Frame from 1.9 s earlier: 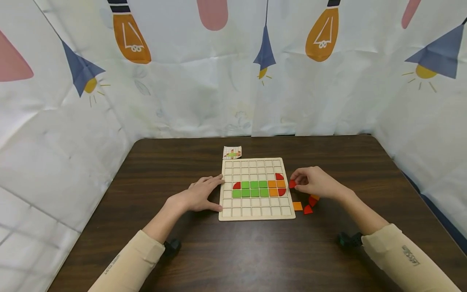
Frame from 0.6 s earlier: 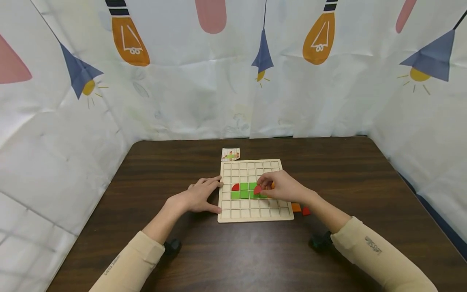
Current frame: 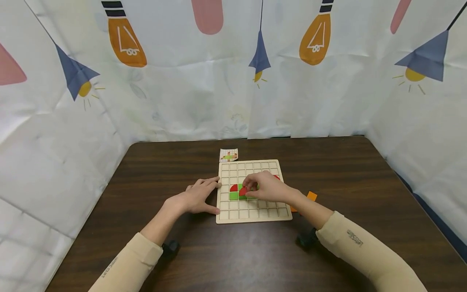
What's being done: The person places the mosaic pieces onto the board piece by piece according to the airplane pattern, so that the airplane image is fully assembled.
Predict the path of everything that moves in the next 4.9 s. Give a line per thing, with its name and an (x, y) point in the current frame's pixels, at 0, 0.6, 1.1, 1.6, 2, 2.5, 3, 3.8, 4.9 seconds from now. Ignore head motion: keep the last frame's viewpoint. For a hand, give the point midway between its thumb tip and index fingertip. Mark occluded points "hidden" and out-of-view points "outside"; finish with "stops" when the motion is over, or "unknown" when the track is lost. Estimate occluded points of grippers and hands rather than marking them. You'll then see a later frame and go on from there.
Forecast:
red quarter-circle tile: (243, 191) (234, 194) (229, 194) (226, 195) stops
right hand: (237, 193) (227, 195) (222, 196) (220, 197) (219, 198) (225, 195) (241, 193) (267, 192) (289, 208)

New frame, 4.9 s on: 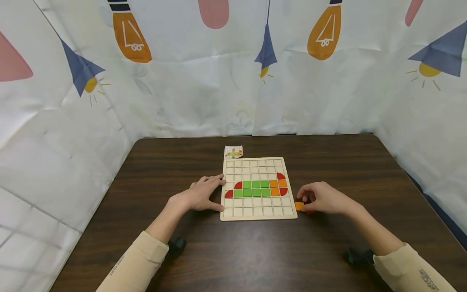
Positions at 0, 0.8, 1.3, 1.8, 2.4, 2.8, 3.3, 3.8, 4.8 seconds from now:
orange square tile: (299, 206) (300, 197) (299, 197) (299, 190) (288, 185) (277, 183) (267, 178) (259, 176) (255, 177)
right hand: (294, 207) (298, 200) (295, 201) (295, 194) (284, 188) (274, 184) (262, 181) (254, 178) (250, 178)

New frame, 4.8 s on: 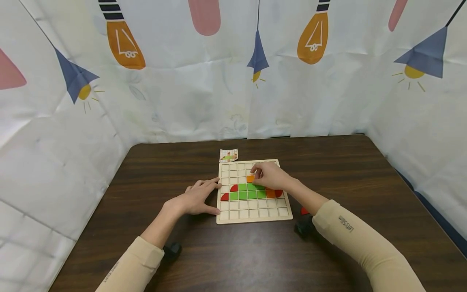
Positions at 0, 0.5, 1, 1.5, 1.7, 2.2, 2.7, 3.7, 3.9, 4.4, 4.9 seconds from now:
red quarter-circle tile: (309, 202) (309, 202) (309, 202) (309, 202) (309, 202) (308, 201) (307, 201) (297, 191) (296, 189) (292, 183) (283, 178)
right hand: (245, 180) (253, 181) (268, 182) (285, 193) (290, 197) (302, 201) (302, 203) (293, 195) (292, 192) (288, 186) (278, 181)

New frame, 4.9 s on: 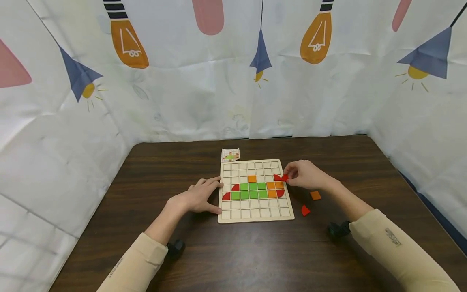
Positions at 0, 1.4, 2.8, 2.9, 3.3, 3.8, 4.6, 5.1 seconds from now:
red quarter-circle tile: (285, 178) (254, 171) stops
right hand: (280, 181) (248, 172) (250, 171) (251, 171) (257, 173) (271, 178) (294, 185) (308, 193)

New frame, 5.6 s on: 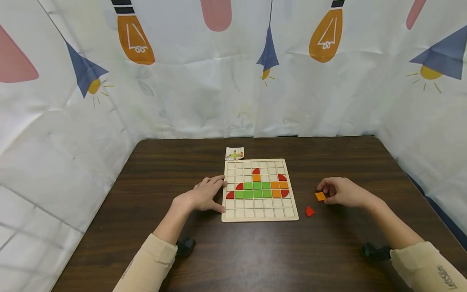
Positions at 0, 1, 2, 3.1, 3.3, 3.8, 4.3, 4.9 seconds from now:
orange square tile: (320, 196) (316, 192) (297, 187) (267, 194) (265, 196) (259, 201) stops
right hand: (315, 199) (311, 195) (292, 190) (262, 197) (260, 199) (253, 204) (252, 207) (256, 204)

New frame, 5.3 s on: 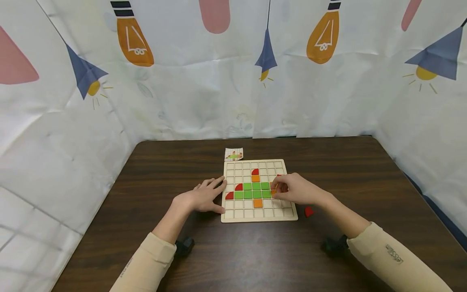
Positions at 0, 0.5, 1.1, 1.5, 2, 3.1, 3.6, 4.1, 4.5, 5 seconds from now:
red quarter-circle tile: (309, 213) (309, 213) (308, 213) (308, 210) (304, 204) (301, 199) (297, 198) (287, 199) (277, 203) (268, 208)
right hand: (267, 197) (285, 197) (300, 207) (302, 213) (299, 208) (298, 204) (294, 202) (283, 203) (273, 207) (262, 213)

